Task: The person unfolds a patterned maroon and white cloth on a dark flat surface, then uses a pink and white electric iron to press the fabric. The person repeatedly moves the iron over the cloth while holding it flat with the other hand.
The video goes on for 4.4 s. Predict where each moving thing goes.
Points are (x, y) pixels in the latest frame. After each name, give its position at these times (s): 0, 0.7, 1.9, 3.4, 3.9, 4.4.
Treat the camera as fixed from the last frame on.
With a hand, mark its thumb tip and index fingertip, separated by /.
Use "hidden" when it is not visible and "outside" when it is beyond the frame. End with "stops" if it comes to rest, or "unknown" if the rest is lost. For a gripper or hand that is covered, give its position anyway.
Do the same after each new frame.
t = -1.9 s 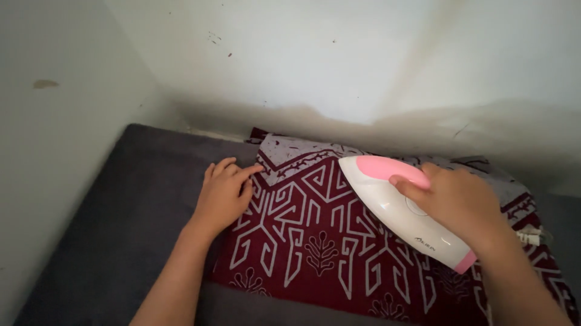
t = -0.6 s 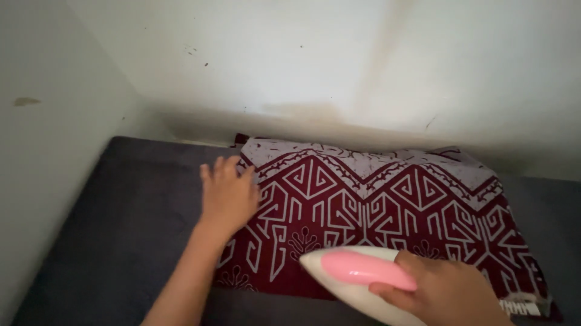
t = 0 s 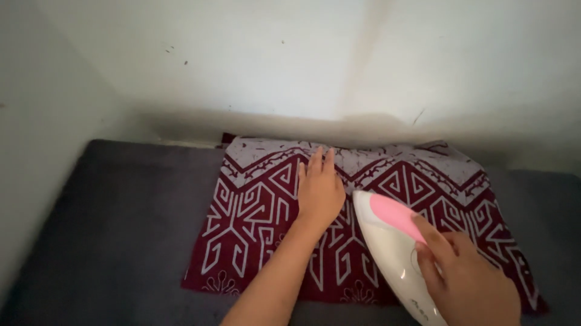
pink and white electric iron: (404, 254) (395, 189) (487, 190) (474, 223) (490, 181) (482, 226)
left hand: (338, 176)/(331, 148) (328, 174)/(322, 147) (368, 201)/(364, 174) (362, 198)/(357, 172) stops
right hand: (422, 250)/(417, 218) (401, 170)/(393, 146) (499, 167)/(516, 149) (504, 223)/(515, 214) (519, 170)/(528, 159) (506, 221)/(517, 211)

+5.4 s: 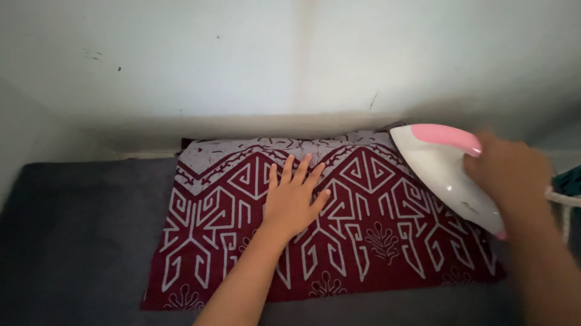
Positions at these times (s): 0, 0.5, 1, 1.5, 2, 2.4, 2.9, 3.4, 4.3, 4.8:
pink and white electric iron: (450, 172) (389, 175) (378, 169) (371, 173) (362, 216) (362, 274) (389, 214) (420, 158) (422, 232) (429, 245)
left hand: (329, 191)/(323, 165) (329, 191)/(319, 164) (330, 192)/(307, 162) (296, 170)/(280, 150) (281, 153)/(272, 143) (290, 163)/(279, 147) (289, 169)/(280, 150) (360, 214)/(348, 178) (334, 196)/(323, 168) (334, 195)/(324, 169)
right hand: (475, 158)/(482, 150) (402, 158)/(413, 155) (385, 153)/(400, 147) (375, 159)/(391, 154) (376, 210)/(377, 195) (390, 270)/(383, 256) (407, 198)/(412, 190) (445, 144)/(450, 130) (448, 229)/(452, 220) (461, 243)/(461, 228)

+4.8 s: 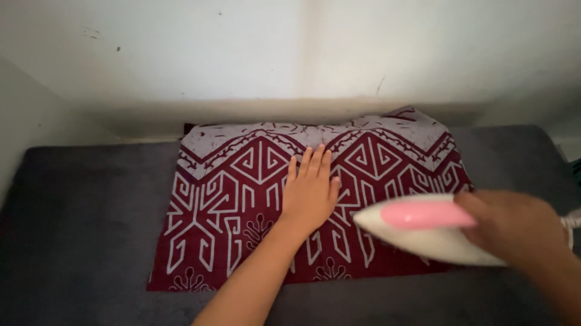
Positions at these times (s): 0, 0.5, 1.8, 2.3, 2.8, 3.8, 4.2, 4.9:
pink and white electric iron: (433, 228) (443, 160) (445, 237) (437, 169) (368, 165) (317, 179) (299, 157) (258, 158)
left hand: (339, 177)/(329, 151) (339, 179)/(330, 154) (338, 178)/(328, 153) (335, 177)/(326, 151) (330, 181)/(310, 151) (254, 200)/(232, 171) (251, 201)/(231, 173) (196, 186)/(199, 176)
right hand: (466, 226)/(467, 211) (469, 150)/(478, 138) (482, 231)/(482, 220) (466, 157)/(474, 150) (378, 145)/(390, 140) (322, 165)/(338, 157) (299, 139)/(315, 127) (261, 139)/(272, 124)

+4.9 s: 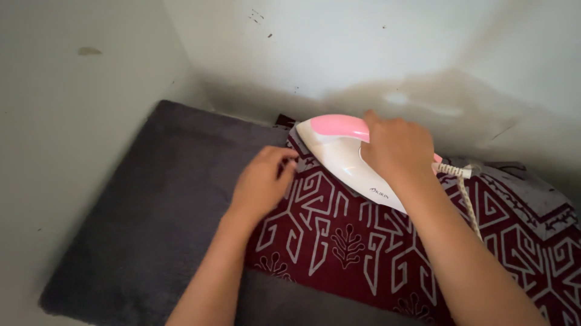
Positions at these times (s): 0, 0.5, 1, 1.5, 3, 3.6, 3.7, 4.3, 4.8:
pink and white electric iron: (352, 158) (328, 204) (317, 238) (347, 159) (332, 286) (411, 276) (426, 274) (428, 211) (477, 179)
left hand: (292, 165)/(295, 157) (261, 153)/(268, 151) (257, 155)/(262, 147) (276, 163)/(278, 150) (278, 169)/(283, 157) (278, 167)/(284, 155) (279, 166)/(285, 154) (375, 166)/(359, 135) (424, 191)/(414, 169)
right hand: (363, 141)/(374, 132) (345, 194)/(341, 181) (339, 217)/(332, 212) (361, 147)/(365, 130) (360, 278)/(347, 269) (451, 287)/(460, 276) (460, 278)/(474, 274) (457, 202)/(465, 198) (511, 166)/(515, 163)

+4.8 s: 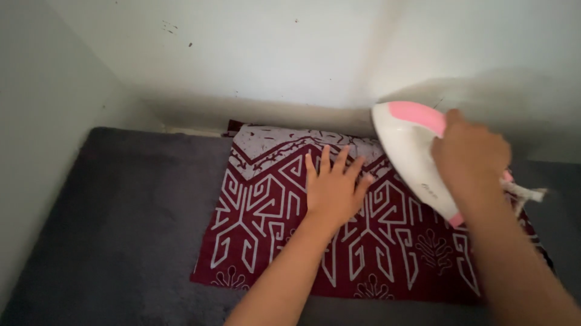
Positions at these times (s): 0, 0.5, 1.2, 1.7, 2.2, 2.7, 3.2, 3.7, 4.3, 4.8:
pink and white electric iron: (420, 154) (478, 155) (455, 241) (487, 205) (491, 194) (459, 256) (483, 188) (442, 195) (409, 183) (391, 168)
left hand: (371, 176)/(362, 154) (371, 179)/(361, 155) (366, 178)/(356, 155) (364, 179)/(354, 156) (363, 178)/(354, 156) (362, 177)/(353, 154) (364, 177)/(354, 155) (364, 177)/(353, 154) (353, 167)/(338, 145) (341, 171)/(321, 144)
right hand: (447, 137)/(452, 133) (519, 143)/(524, 135) (486, 239)/(491, 228) (519, 197)/(528, 193) (523, 185)/(535, 178) (496, 258)/(497, 245) (511, 178)/(524, 171) (470, 187)/(476, 175) (423, 171)/(435, 162) (403, 155)/(415, 149)

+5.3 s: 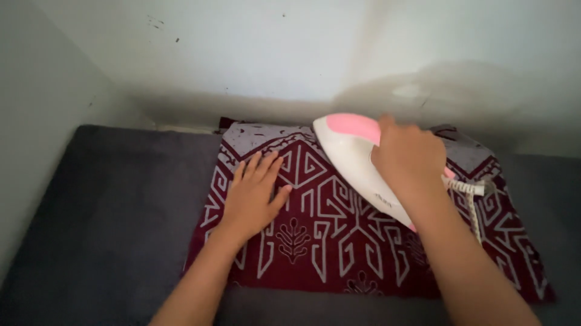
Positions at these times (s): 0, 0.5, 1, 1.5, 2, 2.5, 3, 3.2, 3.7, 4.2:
pink and white electric iron: (365, 163) (359, 186) (354, 237) (342, 172) (304, 159) (293, 178) (285, 232) (283, 202) (303, 138) (326, 152)
left hand: (290, 186)/(281, 159) (280, 181)/(275, 156) (264, 176)/(265, 149) (263, 176)/(257, 152) (215, 157)/(211, 131) (205, 157)/(209, 135) (201, 160)/(210, 139) (201, 161)/(199, 134) (228, 172)/(236, 159) (227, 169)/(237, 157)
right hand: (372, 144)/(387, 142) (364, 169)/(384, 165) (383, 225)/(380, 216) (352, 156)/(365, 151) (308, 143)/(321, 133) (306, 165)/(305, 149) (304, 218)/(299, 209) (302, 185)/(297, 175) (318, 125)/(318, 109) (334, 137)/(335, 121)

